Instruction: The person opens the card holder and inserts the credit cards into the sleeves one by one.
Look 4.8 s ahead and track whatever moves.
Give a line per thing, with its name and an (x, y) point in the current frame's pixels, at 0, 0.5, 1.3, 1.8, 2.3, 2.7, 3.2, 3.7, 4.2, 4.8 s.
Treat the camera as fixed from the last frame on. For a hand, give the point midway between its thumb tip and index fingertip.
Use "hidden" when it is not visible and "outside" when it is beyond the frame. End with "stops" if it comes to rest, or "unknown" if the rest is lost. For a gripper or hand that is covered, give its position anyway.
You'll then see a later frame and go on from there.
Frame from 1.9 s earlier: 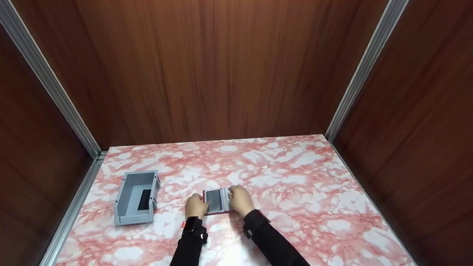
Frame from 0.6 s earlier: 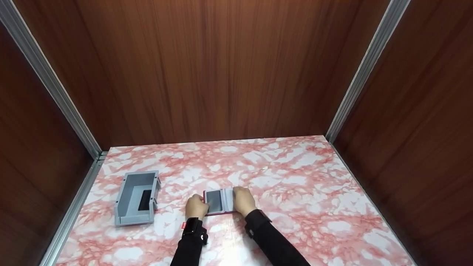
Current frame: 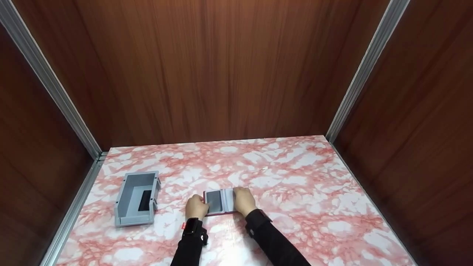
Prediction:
right hand: (239, 192) (239, 192) (239, 194) (235, 193) (231, 193) (229, 194) (227, 195) (225, 197) stops

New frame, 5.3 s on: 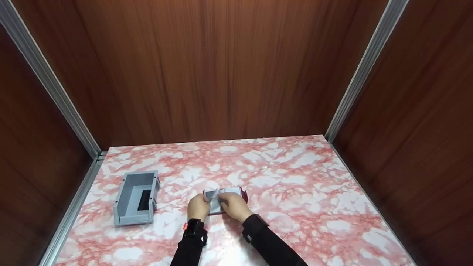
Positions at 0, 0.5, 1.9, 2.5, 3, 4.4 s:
left hand: (211, 200) (210, 200) (208, 201) (206, 197) (193, 187) (145, 193)
right hand: (224, 197) (232, 194) (241, 205) stops

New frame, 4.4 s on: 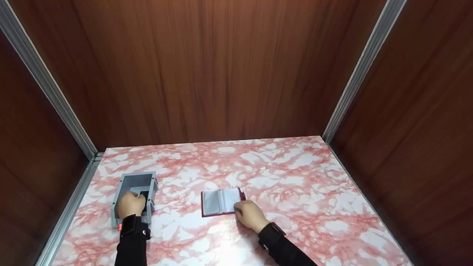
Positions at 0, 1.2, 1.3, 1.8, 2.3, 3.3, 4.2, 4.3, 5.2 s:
black credit card: (143, 199) (144, 199) (144, 199) (144, 198) (144, 197) (138, 182) (164, 175) (169, 176) (204, 186)
left hand: (143, 195) (143, 200) (142, 200) (143, 198) (143, 197) (135, 183) (161, 176) (164, 177) (201, 186)
right hand: (240, 207) (240, 208) (240, 208) (240, 208) (240, 208) (240, 209) (240, 208) (240, 207) (237, 195)

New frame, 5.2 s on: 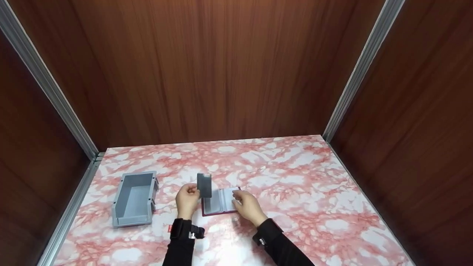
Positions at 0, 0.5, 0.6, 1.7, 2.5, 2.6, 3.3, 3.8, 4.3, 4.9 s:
black credit card: (205, 185) (219, 189) (220, 189) (227, 191) (231, 193) (231, 193) (229, 194) (228, 195) (227, 195) (224, 198)
left hand: (201, 186) (215, 190) (217, 191) (219, 191) (207, 197) (207, 197) stops

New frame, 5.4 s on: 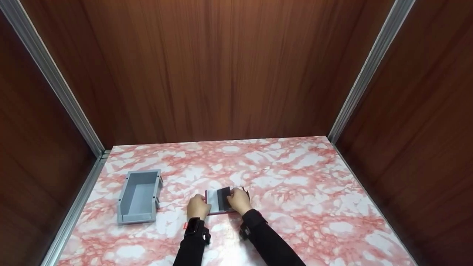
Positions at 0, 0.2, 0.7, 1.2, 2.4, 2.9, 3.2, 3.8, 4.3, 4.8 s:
right hand: (233, 193) (232, 192) (230, 196) (228, 199) (241, 186) (249, 190) (254, 190) (257, 193) stops

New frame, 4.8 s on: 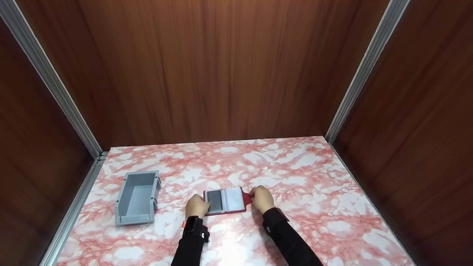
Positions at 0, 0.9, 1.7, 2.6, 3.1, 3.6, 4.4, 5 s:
red card holder: (224, 201) (227, 200) (232, 199) stops
left hand: (210, 200) (213, 193) (226, 188) (237, 198) (235, 200) stops

